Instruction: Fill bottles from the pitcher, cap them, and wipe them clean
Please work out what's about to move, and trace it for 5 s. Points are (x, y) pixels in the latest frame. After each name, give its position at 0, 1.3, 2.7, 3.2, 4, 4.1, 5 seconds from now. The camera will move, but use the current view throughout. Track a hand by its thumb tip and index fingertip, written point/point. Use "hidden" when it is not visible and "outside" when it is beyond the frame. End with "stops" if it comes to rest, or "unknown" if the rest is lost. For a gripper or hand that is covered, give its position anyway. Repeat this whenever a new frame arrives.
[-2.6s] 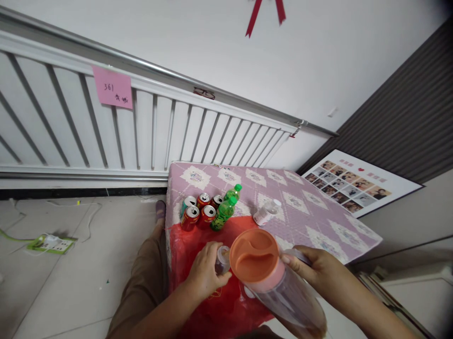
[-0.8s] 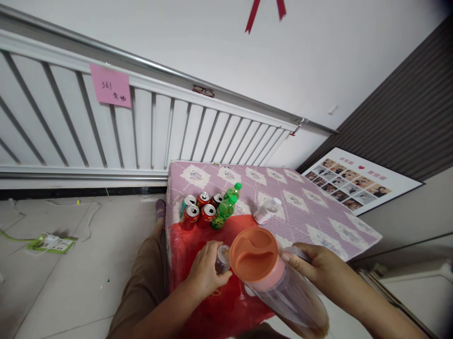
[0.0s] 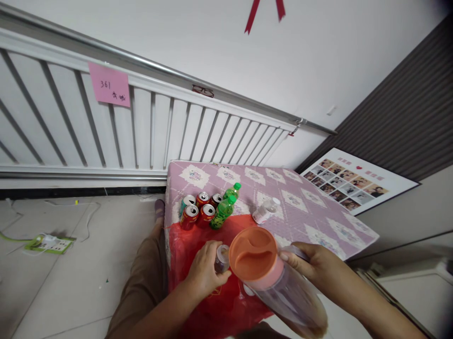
clear pitcher with orange lid: (275, 281) (275, 281) (276, 274) (274, 236) (258, 234) stops
right hand: (275, 254)/(292, 270) (274, 256)/(291, 269) (303, 251)/(312, 279) (302, 237)/(300, 255) (277, 241)/(270, 249) (279, 242)/(269, 245) (233, 286)/(228, 272)

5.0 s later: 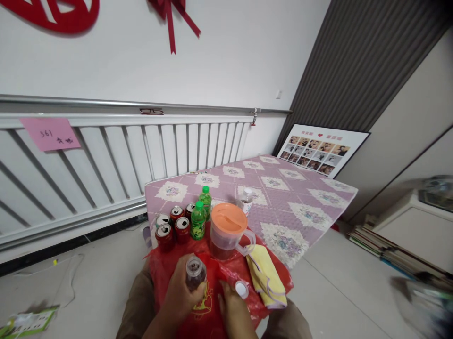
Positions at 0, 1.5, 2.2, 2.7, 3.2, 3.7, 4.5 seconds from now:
small clear plastic bottle: (196, 278) (194, 288) (194, 286) (194, 282) stops
white bottle cap: (241, 289) (241, 289) (233, 277) (225, 267) (192, 263) (192, 266) (189, 269)
left hand: (198, 280)/(193, 256) (195, 284)/(192, 260) (197, 286)/(195, 258) (199, 287)/(196, 260) (198, 283)/(197, 260) (198, 286)/(197, 263) (200, 287)/(196, 266)
right hand: (224, 293)/(218, 279) (219, 312)/(217, 303) (242, 290)/(236, 278) (222, 270)/(223, 253) (189, 266)/(195, 250) (193, 272)/(189, 255) (196, 272)/(192, 274)

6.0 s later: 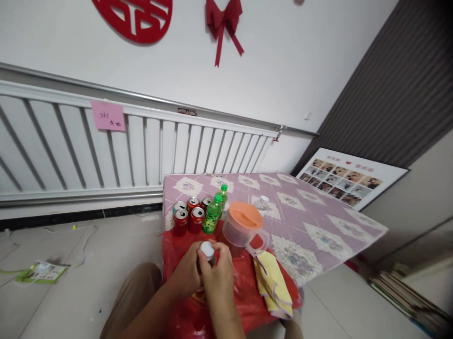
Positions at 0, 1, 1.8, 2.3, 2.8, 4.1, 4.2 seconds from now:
yellow cloth: (273, 283) (267, 270) (232, 293) (223, 268) (225, 289) (225, 294) (226, 290)
left hand: (211, 265)/(211, 248) (207, 269)/(208, 249) (209, 272)/(210, 249) (208, 270)/(210, 247) (206, 270)/(207, 249) (202, 273)/(205, 249) (201, 273)/(206, 250)
right hand: (204, 250)/(209, 244) (260, 274)/(266, 258) (227, 282)/(233, 255) (220, 251)/(221, 233) (220, 273)/(223, 251) (221, 279)/(225, 251) (220, 274)/(225, 246)

